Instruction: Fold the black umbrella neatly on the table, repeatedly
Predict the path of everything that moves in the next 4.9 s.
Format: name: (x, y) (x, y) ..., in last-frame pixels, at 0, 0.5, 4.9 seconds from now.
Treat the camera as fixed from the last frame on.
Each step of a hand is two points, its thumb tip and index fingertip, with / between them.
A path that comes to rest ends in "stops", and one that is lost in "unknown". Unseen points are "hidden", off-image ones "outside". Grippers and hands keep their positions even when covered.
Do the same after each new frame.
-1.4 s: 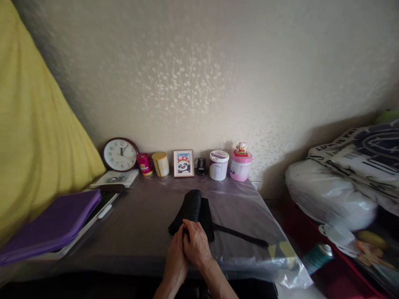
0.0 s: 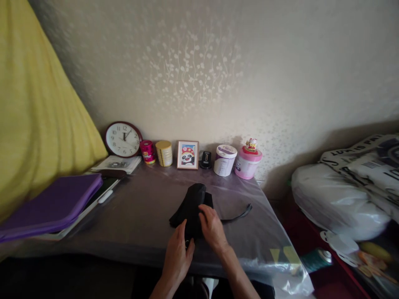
black folding umbrella: (192, 211) (191, 213) (211, 233)
right hand: (203, 215)/(198, 207) (191, 197)/(189, 190) (217, 215)/(225, 206)

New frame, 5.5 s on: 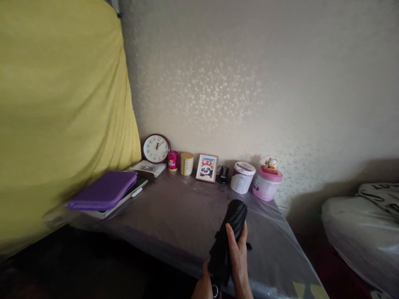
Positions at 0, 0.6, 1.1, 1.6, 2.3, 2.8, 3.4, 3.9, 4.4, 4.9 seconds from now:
black folding umbrella: (226, 243) (223, 245) (222, 248) (222, 247) (223, 250) (222, 249) (220, 248) (219, 245) (214, 233) (212, 232)
left hand: (223, 296)/(215, 264) outside/(230, 282) (222, 296)/(208, 254) outside/(213, 258) unknown
right hand: (229, 225)/(244, 219) (229, 226)/(234, 219) (227, 227)/(239, 221) (223, 228)/(235, 221) (224, 228)/(232, 223) (228, 227)/(227, 224) (221, 230)/(227, 225) (222, 231)/(226, 227) (218, 228)/(226, 220) (216, 227)/(213, 224)

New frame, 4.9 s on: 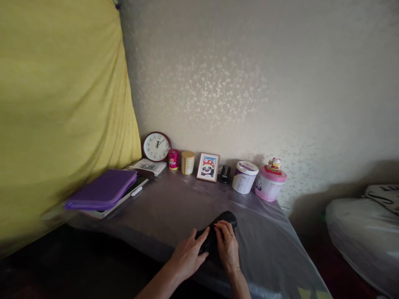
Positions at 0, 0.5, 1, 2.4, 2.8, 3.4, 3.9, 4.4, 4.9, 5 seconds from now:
left hand: (204, 254)/(209, 228) (204, 253)/(209, 232) (204, 252)/(209, 234) (203, 253)/(204, 232) (200, 254)/(198, 231) (190, 264)/(211, 240) (185, 257)/(205, 237) (183, 256)/(201, 233) (182, 258)/(199, 236) (183, 256)/(196, 232)
right hand: (218, 229)/(214, 226) (218, 229)/(216, 227) (219, 236)/(218, 235) (210, 228)/(208, 226) (224, 225)/(223, 225) (206, 225)/(202, 226) (219, 226)/(217, 230) (237, 235)/(234, 239) (239, 238)/(234, 241) (238, 238)/(234, 241)

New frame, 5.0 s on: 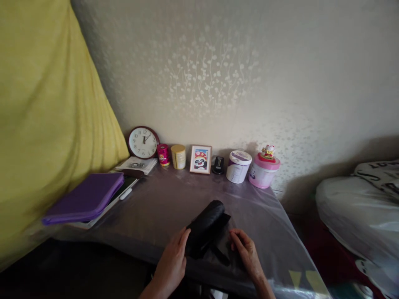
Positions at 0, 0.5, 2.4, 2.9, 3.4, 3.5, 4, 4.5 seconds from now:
black folding umbrella: (204, 228) (196, 224) (216, 221) (219, 228) (223, 235) (224, 237) (221, 235) (221, 233)
left hand: (178, 256)/(191, 231) (171, 232)/(174, 213) (194, 246)/(196, 243) (199, 249)/(208, 228) (202, 255)/(205, 227) (199, 255)/(203, 225) (197, 251)/(199, 222) (198, 256)/(204, 231)

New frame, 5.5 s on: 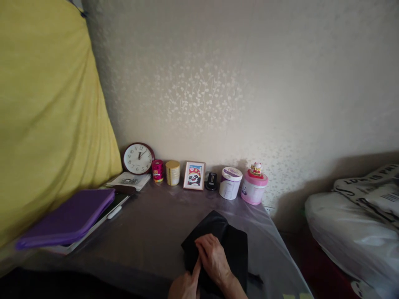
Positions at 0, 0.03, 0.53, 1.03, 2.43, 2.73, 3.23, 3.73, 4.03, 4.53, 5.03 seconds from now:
left hand: (191, 290)/(199, 257) (191, 290)/(198, 258) (192, 291)/(193, 252) (193, 287)/(191, 253) (197, 277)/(190, 256) (197, 282)/(190, 256) (201, 288)/(207, 260) (193, 277)/(207, 259) (191, 277)/(205, 254) (189, 279)/(201, 253) (191, 289)/(200, 251)
right hand: (200, 242)/(195, 243) (200, 246)/(194, 247) (205, 227)/(201, 229) (217, 213)/(215, 217) (199, 242)/(199, 230) (193, 244)/(195, 234) (193, 243)/(187, 247) (201, 240)/(194, 241) (201, 225)/(196, 226) (211, 211)/(208, 211) (240, 239)/(238, 238)

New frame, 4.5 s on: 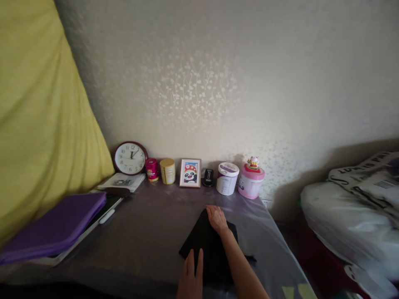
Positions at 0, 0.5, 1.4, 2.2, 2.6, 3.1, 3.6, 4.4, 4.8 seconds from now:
left hand: (189, 279)/(200, 252) (191, 290)/(199, 250) (195, 285)/(196, 258) (193, 286)/(199, 253) (192, 289)/(195, 255) (190, 283)/(193, 256) (191, 285)/(193, 255) (193, 281)/(193, 255) (193, 279)/(192, 254)
right hand: (208, 209)/(206, 209) (239, 236)/(237, 234) (199, 230)/(202, 220) (190, 238)/(190, 229) (199, 244)/(192, 243) (202, 217)/(197, 218) (216, 210)/(213, 209) (231, 240)/(229, 239) (232, 233)/(229, 230)

